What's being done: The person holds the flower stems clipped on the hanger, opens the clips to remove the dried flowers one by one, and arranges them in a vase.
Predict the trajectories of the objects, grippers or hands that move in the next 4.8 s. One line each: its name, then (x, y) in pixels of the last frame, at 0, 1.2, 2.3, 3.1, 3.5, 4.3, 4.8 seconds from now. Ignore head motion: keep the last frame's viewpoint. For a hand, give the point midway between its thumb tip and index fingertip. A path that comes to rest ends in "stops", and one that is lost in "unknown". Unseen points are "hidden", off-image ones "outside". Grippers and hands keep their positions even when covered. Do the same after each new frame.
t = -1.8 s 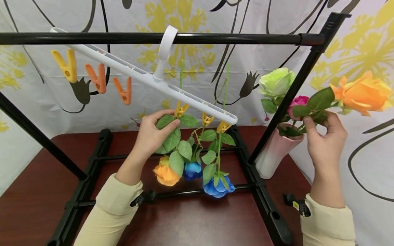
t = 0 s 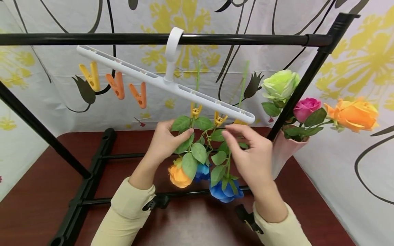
small orange rose: (186, 157) (185, 164) (153, 182) (158, 188) (166, 189) (176, 192) (180, 189)
white clip hanger: (167, 84) (165, 89) (161, 88) stops
left hand: (196, 129) (192, 131) (168, 159) (183, 167) (192, 171) (202, 172) (198, 167)
right hand: (228, 129) (191, 116) (194, 111) (214, 150) (198, 164) (204, 169) (211, 165)

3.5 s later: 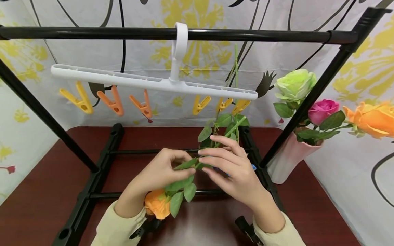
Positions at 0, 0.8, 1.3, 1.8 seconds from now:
small orange rose: (172, 188) (182, 190) (186, 188) (198, 183)
left hand: (199, 171) (208, 172) (205, 167) (194, 157)
right hand: (205, 164) (211, 170) (219, 165) (236, 163)

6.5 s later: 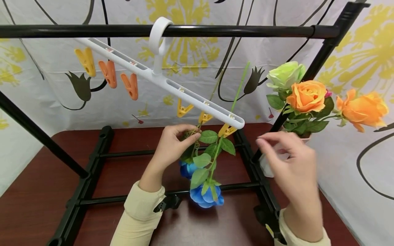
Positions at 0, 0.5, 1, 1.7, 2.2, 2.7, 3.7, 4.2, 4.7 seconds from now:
dark blue rose with turquoise base: (188, 161) (196, 164) (204, 168) (202, 164) (172, 183) (171, 191) (172, 207) (173, 201) (180, 191)
white clip hanger: (156, 78) (156, 81) (154, 84) (150, 85) (151, 85) (156, 86) stops
left hand: (204, 134) (208, 136) (212, 137) (208, 137) (187, 159) (188, 168) (197, 169) (201, 167) (197, 160)
right hand: (263, 140) (219, 125) (208, 117) (206, 118) (206, 112) (213, 120) (199, 163) (204, 163) (215, 156)

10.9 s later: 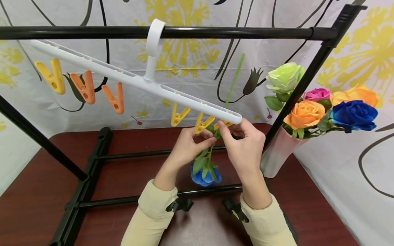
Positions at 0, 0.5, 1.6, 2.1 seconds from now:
light blue rose with green stem: (207, 162) (201, 160) (189, 180) (191, 186)
left hand: (219, 140) (213, 139) (210, 162) (219, 172)
right hand: (225, 121) (226, 120) (229, 155) (224, 166)

